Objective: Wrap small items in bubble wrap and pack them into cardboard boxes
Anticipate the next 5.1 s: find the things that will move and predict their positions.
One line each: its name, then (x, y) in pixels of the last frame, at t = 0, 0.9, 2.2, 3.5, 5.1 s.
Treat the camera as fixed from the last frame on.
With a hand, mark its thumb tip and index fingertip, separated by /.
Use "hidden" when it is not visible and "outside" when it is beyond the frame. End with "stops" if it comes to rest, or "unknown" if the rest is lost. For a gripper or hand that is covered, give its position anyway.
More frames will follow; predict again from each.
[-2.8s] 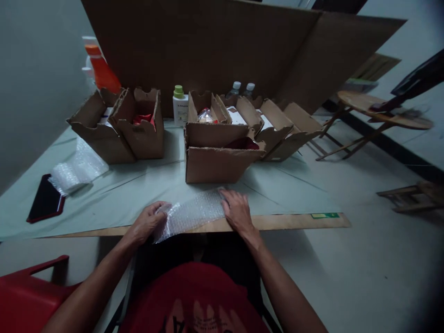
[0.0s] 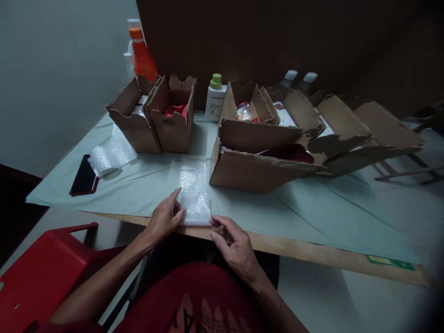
bubble wrap strip: (194, 192) (188, 191) (184, 214) (247, 176) (205, 116)
cardboard box with maroon and white packets: (264, 161) (264, 161) (264, 161) (266, 161) (231, 166)
left hand: (182, 209)/(181, 188) (180, 212)/(181, 200) (185, 214)/(184, 207) (225, 173)/(237, 173) (206, 187)/(190, 172)
right hand: (213, 230)/(209, 212) (201, 218)/(194, 210) (198, 217)/(194, 211) (267, 166)/(263, 169) (260, 193)/(258, 185)

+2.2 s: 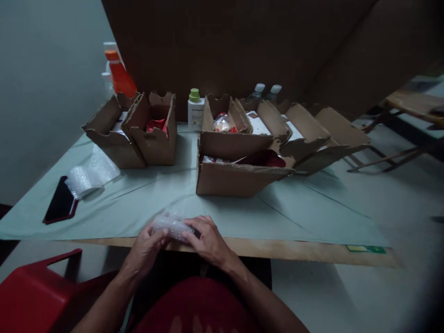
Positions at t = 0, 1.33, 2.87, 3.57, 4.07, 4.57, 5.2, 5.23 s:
bubble wrap strip: (173, 228) (231, 182) (185, 127) stops
cardboard box with maroon and white packets: (241, 168) (242, 170) (211, 176) (220, 190) (212, 187) (203, 162) (190, 126) (190, 126)
left hand: (170, 229)/(171, 221) (206, 183)/(217, 183) (187, 200)/(173, 185) (186, 200)/(177, 184) (200, 222)/(179, 187) (191, 199)/(185, 177) (180, 171)/(180, 174) (180, 174)/(180, 175)
right hand: (185, 230)/(181, 224) (246, 172)/(243, 175) (241, 200)/(239, 191) (241, 218)/(237, 207) (228, 209)/(227, 195) (221, 195)/(216, 186) (222, 186)/(216, 178) (224, 181)/(219, 170)

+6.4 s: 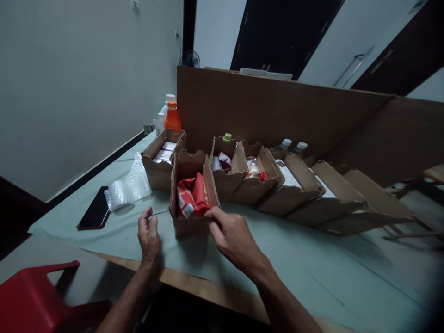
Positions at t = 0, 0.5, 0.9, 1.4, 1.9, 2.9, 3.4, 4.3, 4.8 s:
cardboard box with red packets: (209, 199) (230, 251) (254, 214) stops
bubble wrap strip: (123, 192) (123, 192) (123, 192) (123, 192) (119, 195) (262, 265) (237, 265) (233, 264) (229, 279)

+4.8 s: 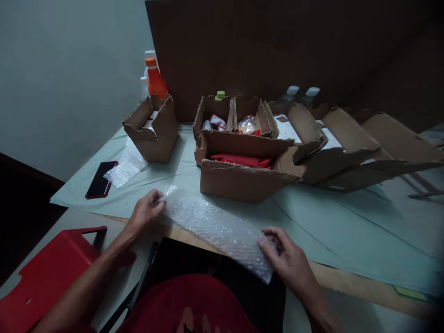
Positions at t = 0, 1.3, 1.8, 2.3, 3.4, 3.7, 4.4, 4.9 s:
bubble wrap strip: (216, 229) (180, 193) (177, 198) (179, 203) (179, 218) (199, 225) (242, 135) hidden
left hand: (162, 200)/(163, 197) (171, 212)/(169, 193) (168, 217)/(173, 204) (172, 220)/(176, 207) (178, 215)/(177, 204) (190, 221)/(188, 203) (205, 180)/(213, 178) (206, 180)/(214, 177)
right hand: (257, 238)/(256, 230) (194, 228)/(185, 219) (192, 217)/(187, 208) (190, 224)/(184, 217) (194, 224)/(191, 214) (213, 232)/(210, 225) (262, 150)/(255, 149) (211, 160)/(212, 163)

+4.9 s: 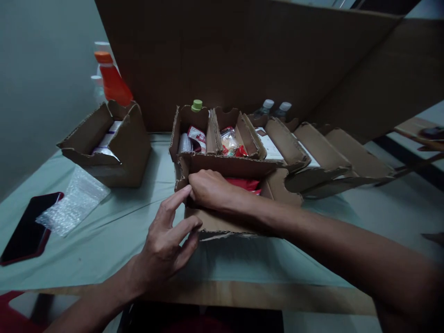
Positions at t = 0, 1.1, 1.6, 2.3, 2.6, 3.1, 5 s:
cardboard box with red packets: (234, 199) (190, 232) (207, 234) (118, 204) (135, 187) (153, 152) (153, 151)
cardboard box with white and purple packs: (110, 148) (110, 148) (110, 148) (110, 148) (110, 148) (110, 148) (196, 233)
left hand: (191, 225)/(202, 223) (171, 262)/(162, 254) (177, 268)/(165, 254) (135, 272)/(101, 252) (160, 251)/(129, 228) (177, 188)/(154, 171) (144, 235)/(153, 222)
right hand: (193, 189)/(194, 189) (241, 261)/(237, 245) (239, 256)/(236, 252) (163, 205)/(159, 174) (172, 206)/(165, 186) (180, 200)/(175, 193) (230, 248)/(235, 228)

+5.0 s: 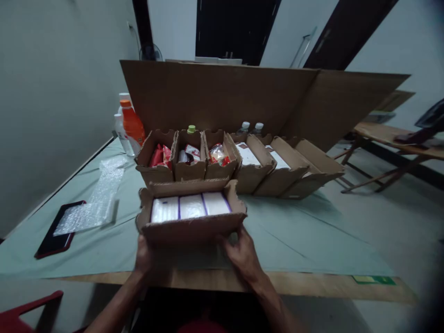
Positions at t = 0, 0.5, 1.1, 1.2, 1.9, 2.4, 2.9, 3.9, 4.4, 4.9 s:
cardboard box with white and purple packs: (191, 215) (223, 189) stops
bubble wrap strip: (85, 217) (85, 217) (83, 214) (84, 214) (179, 235) (200, 238) (204, 238) (212, 239) (222, 240) (217, 246)
left hand: (152, 224)/(158, 218) (193, 221)/(183, 203) (108, 226)/(99, 213) (110, 219)/(99, 211) (199, 265)/(204, 258) (187, 251)/(195, 243) (178, 244)/(185, 239) (153, 254)/(170, 244) (191, 240)/(199, 238) (188, 246)/(189, 236)
right hand: (219, 231)/(223, 218) (241, 219)/(244, 209) (244, 234)/(243, 225) (243, 234)/(242, 226) (204, 245)/(206, 223) (240, 240)/(236, 227) (235, 243)/(228, 236) (258, 264)/(240, 251) (253, 239)/(247, 235) (246, 245)/(243, 235)

